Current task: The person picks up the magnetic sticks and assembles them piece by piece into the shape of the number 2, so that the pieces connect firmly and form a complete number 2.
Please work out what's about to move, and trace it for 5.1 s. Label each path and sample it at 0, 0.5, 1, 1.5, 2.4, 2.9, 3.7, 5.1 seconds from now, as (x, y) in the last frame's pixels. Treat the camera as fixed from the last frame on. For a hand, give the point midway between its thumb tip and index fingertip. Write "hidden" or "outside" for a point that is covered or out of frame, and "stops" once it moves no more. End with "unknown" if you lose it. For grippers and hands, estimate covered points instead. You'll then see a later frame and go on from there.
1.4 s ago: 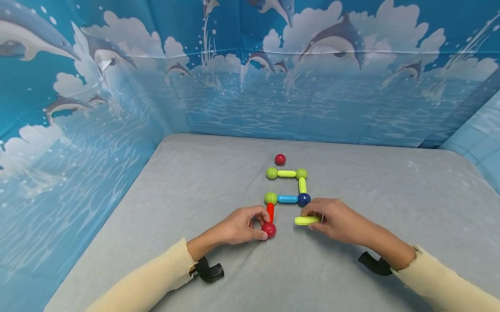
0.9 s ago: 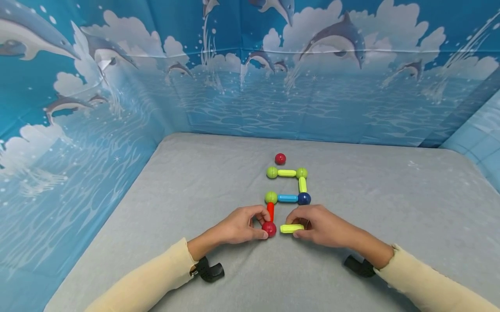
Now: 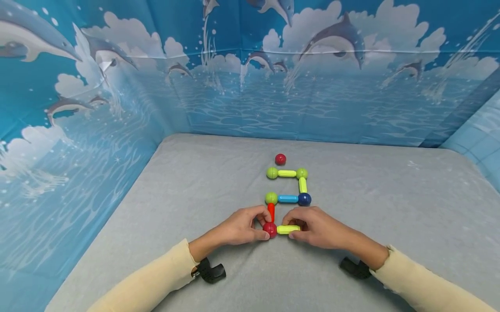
red magnetic ball: (280, 159) (280, 159) (280, 159) (280, 159) (287, 162) (297, 160) (313, 211) (306, 224)
right hand: (293, 232) (294, 232) (294, 231) (296, 166) (293, 164) (302, 163) (317, 212) (312, 226)

